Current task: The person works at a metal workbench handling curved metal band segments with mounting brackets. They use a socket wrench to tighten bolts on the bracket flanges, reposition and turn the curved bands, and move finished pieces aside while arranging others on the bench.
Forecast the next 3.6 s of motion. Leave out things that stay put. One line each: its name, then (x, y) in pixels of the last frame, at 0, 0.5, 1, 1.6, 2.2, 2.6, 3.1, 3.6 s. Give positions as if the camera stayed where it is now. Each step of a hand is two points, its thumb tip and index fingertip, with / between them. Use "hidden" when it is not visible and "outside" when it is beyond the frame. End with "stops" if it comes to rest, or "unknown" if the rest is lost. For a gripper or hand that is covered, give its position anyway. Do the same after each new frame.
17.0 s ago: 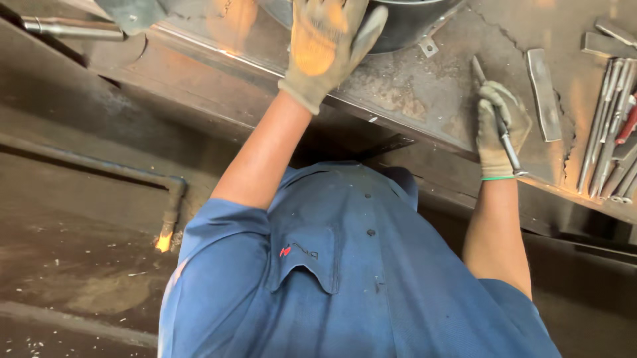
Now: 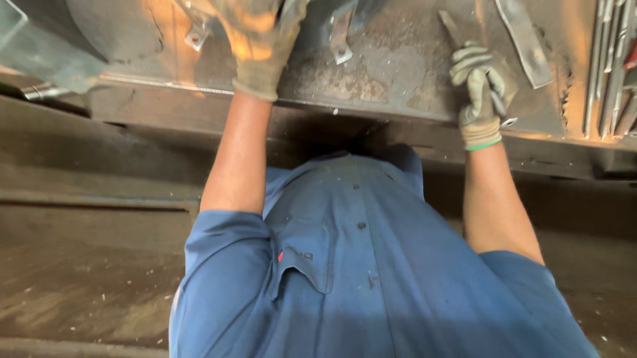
curved steel band with brackets: (304, 22) (272, 54) (285, 48) (275, 53) (273, 49) (265, 46) (290, 52) (282, 53)
steel chisel with hex head: (478, 70) (475, 75) (551, 79) (457, 25) (432, 15) (413, 44) (508, 73) (489, 71)
left hand: (287, 5)/outside (249, 18)/(234, 18) (258, 32)/(248, 43) (214, 23)/(216, 50) (215, 31)/(217, 59) (212, 37)/(214, 60) (255, 25)/(220, 9) (375, 124)/(371, 78)
right hand: (474, 69)/(459, 79) (466, 80)/(456, 88) (507, 58)/(486, 76) (456, 3)/(440, 38) outside/(410, 24) (387, 31)/(401, 43) (493, 66)/(484, 66) (469, 75)/(471, 75)

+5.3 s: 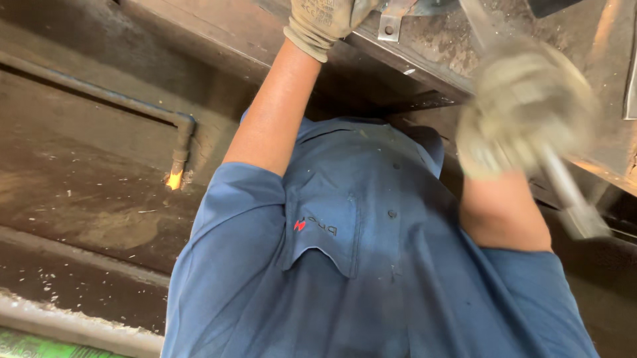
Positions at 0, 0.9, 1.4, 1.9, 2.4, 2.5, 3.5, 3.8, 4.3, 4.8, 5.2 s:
steel chisel with hex head: (527, 114) (527, 67) (484, 38) (511, 68) (531, 33) (510, 24) (500, 44) (541, 57) (561, 28) (506, 43) (512, 58)
right hand: (517, 114)/(495, 123) (510, 30)/(486, 45) (488, 19)/(462, 57) (491, 63)/(485, 79) (513, 21)/(498, 54) (511, 14)/(499, 49) (472, 25)/(472, 67) (530, 44)/(518, 77) (567, 15)/(533, 58) (497, 27)/(480, 58) (480, 42)/(477, 67)

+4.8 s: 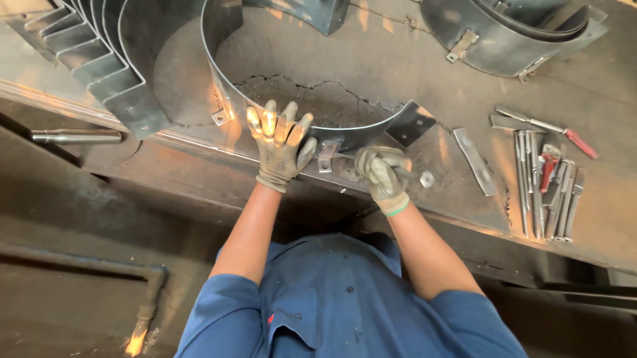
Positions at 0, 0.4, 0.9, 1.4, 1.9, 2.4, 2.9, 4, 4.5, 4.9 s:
curved steel band with brackets: (279, 131) (278, 130) (276, 130) (277, 131) (277, 130) (277, 130) (278, 126) (277, 132) (325, 134) (340, 134)
steel chisel with hex head: (386, 167) (389, 173) (370, 167) (378, 169) (372, 171) (410, 168) (454, 186) (449, 187) (447, 184) (442, 181)
left hand: (315, 138)/(310, 116) (314, 139)/(308, 117) (314, 138)/(308, 117) (315, 140)/(309, 117) (315, 139)/(309, 116) (315, 138)/(309, 115) (313, 139)/(308, 114) (274, 122)/(250, 99) (346, 134)/(318, 127) (378, 134)/(357, 131)
right hand: (377, 161)/(377, 176) (368, 168)/(376, 181) (358, 164)/(359, 170) (360, 167)/(369, 178) (354, 168)/(365, 177) (405, 163)/(406, 180) (462, 180)/(449, 183) (449, 177)/(441, 178) (445, 176)/(441, 171) (434, 178)/(435, 175)

